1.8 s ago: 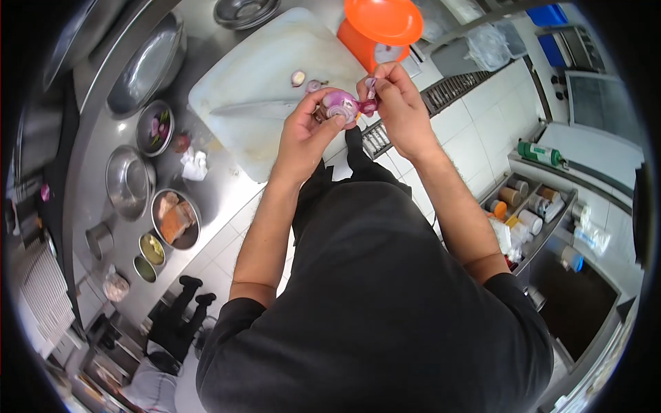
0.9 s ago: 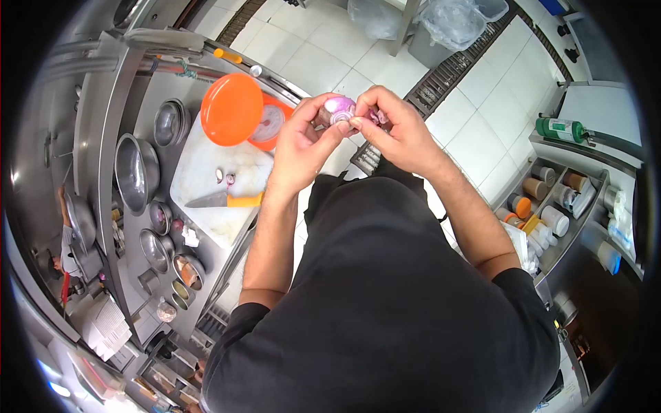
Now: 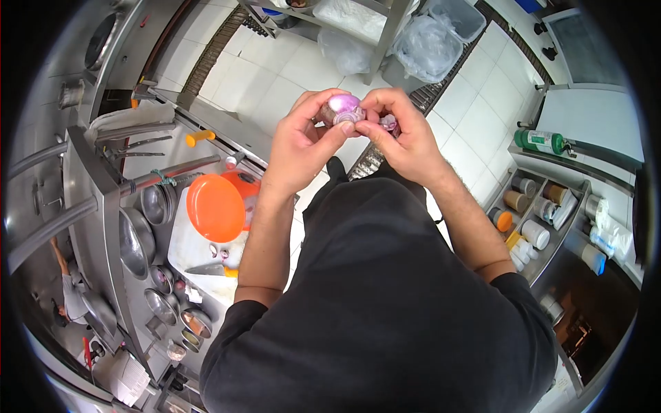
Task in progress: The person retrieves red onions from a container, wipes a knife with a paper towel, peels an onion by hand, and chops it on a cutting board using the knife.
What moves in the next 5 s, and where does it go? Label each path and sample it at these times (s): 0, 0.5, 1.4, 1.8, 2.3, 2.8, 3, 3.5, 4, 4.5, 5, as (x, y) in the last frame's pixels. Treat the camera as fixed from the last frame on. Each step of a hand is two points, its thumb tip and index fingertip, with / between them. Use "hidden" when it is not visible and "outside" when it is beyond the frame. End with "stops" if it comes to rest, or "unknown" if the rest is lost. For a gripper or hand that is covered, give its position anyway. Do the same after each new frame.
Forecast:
small peeled red onion: (344, 109) (448, 42) (486, 24) (477, 22) (478, 22) (460, 25) (456, 20) (454, 17) (449, 22) (418, 30) (434, 27)
red onion peel pieces: (388, 123) (454, 68) (485, 46) (475, 54) (473, 36) (466, 46) (458, 46) (455, 48) (440, 41) (430, 61) (441, 34)
left hand: (353, 125)/(350, 95) (457, 55)/(445, 37) (486, 25)/(475, 23) (479, 19)/(472, 20) (479, 30)/(464, 19) (465, 23)/(454, 22) (458, 17)/(450, 16) (452, 11)/(449, 15) (446, 15)/(439, 20) (417, 22)/(410, 27) (426, 19)/(433, 26)
right hand: (359, 129)/(364, 107) (462, 55)/(463, 44) (500, 30)/(496, 24) (498, 34)/(495, 34) (493, 26)/(490, 18) (484, 32)/(485, 25) (484, 32)/(485, 29) (470, 17)/(470, 19) (464, 30)/(460, 29) (461, 54)/(460, 53) (446, 33)/(450, 35)

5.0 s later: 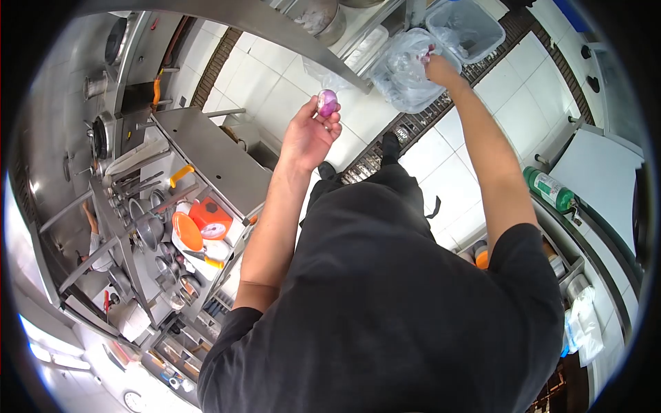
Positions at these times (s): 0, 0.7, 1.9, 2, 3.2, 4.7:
small peeled red onion: (327, 102) (341, 96) (307, 146) (303, 150) (291, 162) (194, 267)
left hand: (313, 97)/(327, 100) (326, 86)/(353, 91) (298, 129)/(307, 134) (294, 131)/(305, 138) (275, 139)/(295, 150) (193, 268)/(191, 267)
right hand: (423, 61)/(430, 62) (340, 109)/(351, 97) (318, 147)/(308, 131) (310, 157)/(301, 143) (296, 162)/(288, 157) (211, 270)/(201, 261)

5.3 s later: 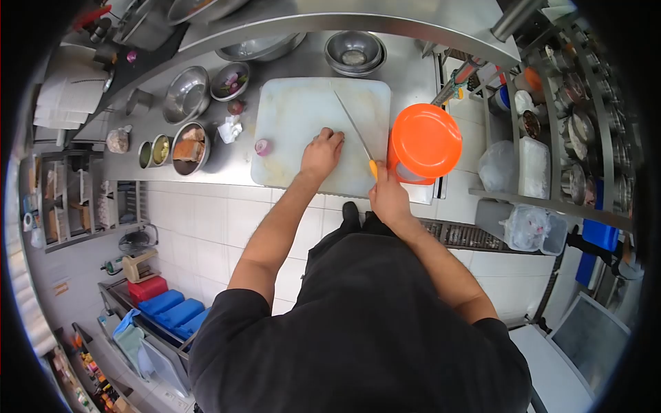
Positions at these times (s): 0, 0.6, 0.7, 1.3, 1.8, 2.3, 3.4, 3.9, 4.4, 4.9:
red onion: (236, 106) (236, 106) (236, 106) (236, 106) (219, 113) (313, 149) (312, 164) (313, 165) (310, 165) (306, 163)
chef's knife with yellow handle: (360, 139) (342, 136) (339, 126) (348, 140) (348, 140) (348, 140) (331, 181) (323, 173) (318, 161) (319, 157)
trimmed onion ends: (330, 137) (300, 117) (317, 137) (297, 161) (338, 208) (496, 246) hidden hidden hidden hidden
left hand: (342, 145)/(341, 135) (311, 113)/(309, 107) (330, 133)/(328, 124) (237, 114)/(222, 108) (227, 116)/(221, 110) (304, 143)/(316, 139) (318, 175)/(308, 160) (317, 175)/(309, 163) (316, 178)/(306, 160) (316, 174)/(309, 150)
right hand: (375, 189)/(382, 162) (353, 172)/(361, 147) (342, 153)/(349, 142) (299, 142)/(293, 146) (344, 193)/(338, 194) (508, 236)/(504, 235) (343, 214)/(353, 210) (335, 207)/(345, 206) (324, 186)/(333, 184) (328, 186)/(334, 183)

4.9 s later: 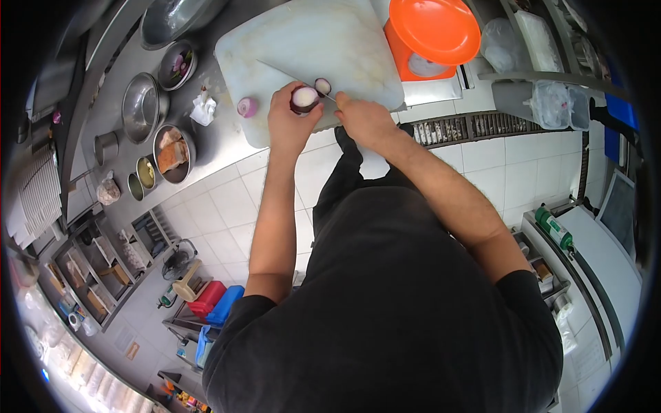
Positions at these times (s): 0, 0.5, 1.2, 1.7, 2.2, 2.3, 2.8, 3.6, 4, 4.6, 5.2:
red onion: (304, 99) (316, 96) (303, 101) (300, 104) (298, 105) (299, 104) (294, 105) (299, 104) (307, 107) (316, 123) (321, 131)
chef's knife with yellow handle: (315, 88) (329, 74) (339, 107) (335, 110) (322, 107) (314, 103) (309, 95) (323, 68) (333, 72) (317, 88) (323, 98)
left hand: (320, 106)/(300, 83) (332, 105)/(310, 83) (317, 108)/(293, 95) (315, 110)/(293, 97) (313, 112)/(293, 101) (313, 112)/(293, 100) (301, 115)/(287, 96) (310, 118)/(295, 89) (313, 124)/(299, 88) (322, 150)/(321, 100) (324, 156)/(329, 109)
right hand: (340, 114)/(346, 108) (354, 102)/(363, 95) (376, 142)/(386, 135) (371, 143)/(381, 135) (358, 134)/(366, 127) (347, 129)/(355, 120) (335, 117)/(340, 103) (348, 95)/(347, 80) (323, 112)/(337, 91) (319, 140)/(321, 106) (325, 139)/(330, 125)

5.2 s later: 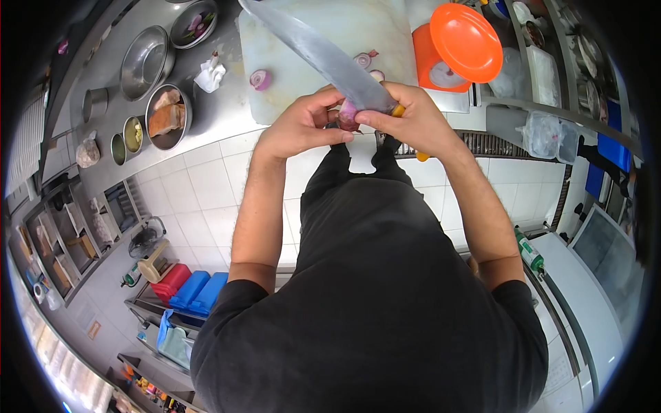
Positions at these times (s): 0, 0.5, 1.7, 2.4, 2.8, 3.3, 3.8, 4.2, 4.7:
red onion: (348, 115) (350, 112) (343, 87) (301, 67) (290, 56) (293, 44) stops
chef's knife with yellow handle: (356, 83) (360, 88) (372, 74) (374, 54) (377, 46) (392, 43) (437, 130) (484, 200) (504, 222)
bunch of red onion skin and ends: (369, 65) (369, 65) (369, 65) (349, 80) (357, 68) (374, 70) (346, 52) (495, 154) (579, 171)
left hand: (349, 139)/(365, 94) (360, 130)/(366, 98) (330, 76)/(344, 79) (287, 65)/(295, 65) (281, 51)/(279, 52) (383, 86)/(378, 55) (352, 57)/(344, 55) (504, 158)/(499, 162) (579, 180)/(571, 160)
right hand: (359, 121)/(362, 109) (366, 128)/(374, 115) (363, 109)/(365, 98) (365, 81)/(370, 77) (367, 66)/(381, 67) (402, 73)/(409, 69) (451, 167)/(452, 161) (485, 213)/(482, 212) (501, 231)/(497, 229)

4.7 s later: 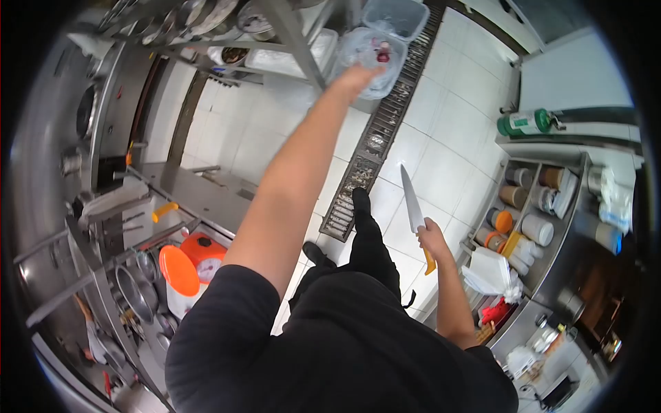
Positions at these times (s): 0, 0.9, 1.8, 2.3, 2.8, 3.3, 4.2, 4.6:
chef's knife with yellow handle: (415, 214) (236, 314) (197, 323) (196, 315) stops
left hand: (388, 65)/(368, 63) (191, 321)/(180, 322) (201, 320)/(191, 318) stops
right hand: (419, 228)/(418, 227) (254, 327)/(255, 317) (213, 332)/(210, 326) (213, 323)/(210, 317) stops

